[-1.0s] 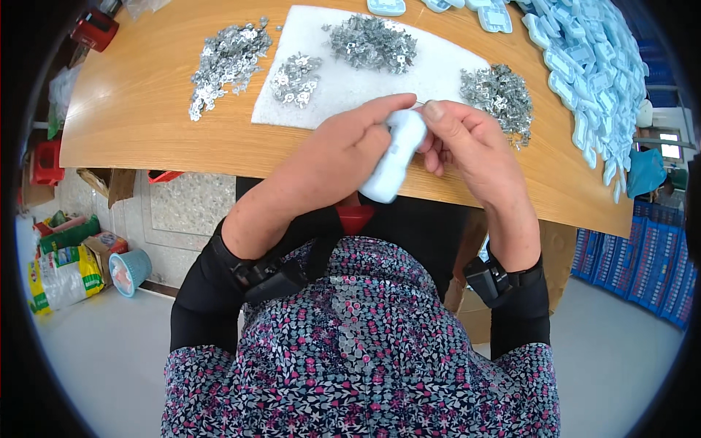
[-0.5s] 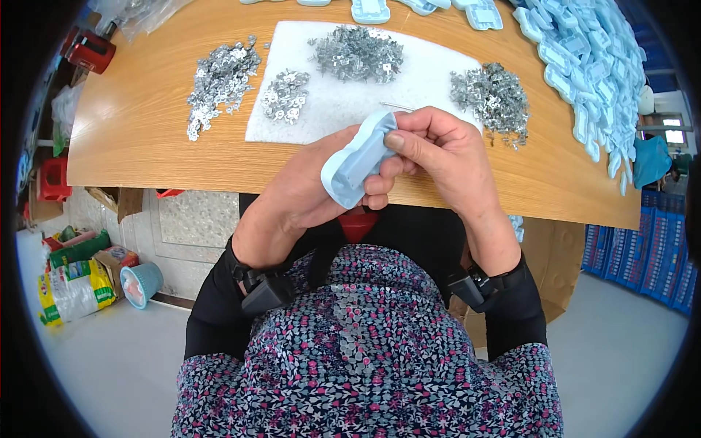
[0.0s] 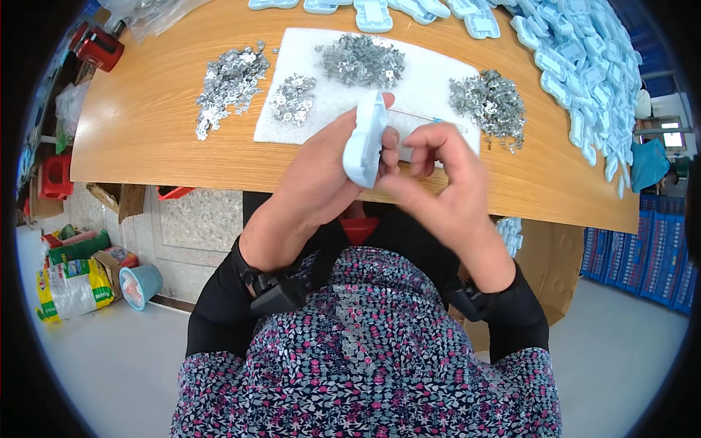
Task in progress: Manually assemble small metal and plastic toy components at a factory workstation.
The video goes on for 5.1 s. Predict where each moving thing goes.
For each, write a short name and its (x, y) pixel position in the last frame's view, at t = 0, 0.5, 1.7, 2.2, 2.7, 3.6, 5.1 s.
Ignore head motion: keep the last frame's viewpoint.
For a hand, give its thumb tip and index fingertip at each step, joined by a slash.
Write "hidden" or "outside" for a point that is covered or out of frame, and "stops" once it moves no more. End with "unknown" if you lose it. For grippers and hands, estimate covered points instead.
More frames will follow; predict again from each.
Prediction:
light blue plastic toy casing: (365, 139) (409, 182) (316, 185) (308, 177) (311, 159) (339, 144) (352, 162)
small metal battery contact: hidden hidden hidden (373, 92) (374, 104) (375, 135) hidden
left hand: (361, 111)/(392, 107) (394, 154)/(412, 138) (304, 135)/(354, 144) (306, 134)/(348, 135) (305, 120)/(342, 113) (360, 134)/(366, 102) (332, 110)/(383, 129)
right hand: (382, 182)/(407, 142) (433, 203)/(425, 169) (361, 88)/(363, 81) (388, 94)/(382, 86) (384, 106)/(383, 103) (384, 124)/(374, 127) (370, 128)/(368, 118)

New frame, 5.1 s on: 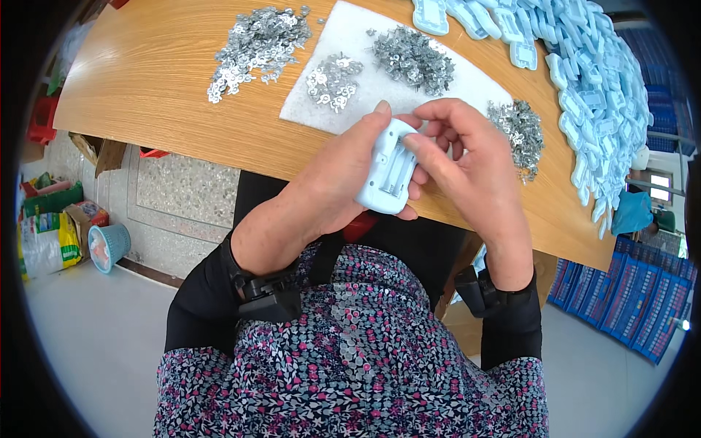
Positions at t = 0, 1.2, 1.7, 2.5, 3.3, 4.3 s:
light blue plastic toy casing: (389, 166) (406, 182) (381, 171) (345, 152) (326, 140) (299, 135)
left hand: (381, 105)/(426, 139) (399, 153)/(417, 119) (393, 129)/(426, 161) (346, 113)/(374, 103) (300, 91)/(366, 99) (265, 91)/(328, 86)
right hand: (420, 137)/(417, 125) (430, 147)/(419, 148) (420, 158)/(417, 149) (445, 116)/(442, 105) (418, 105)/(415, 102) (363, 95)/(365, 96)

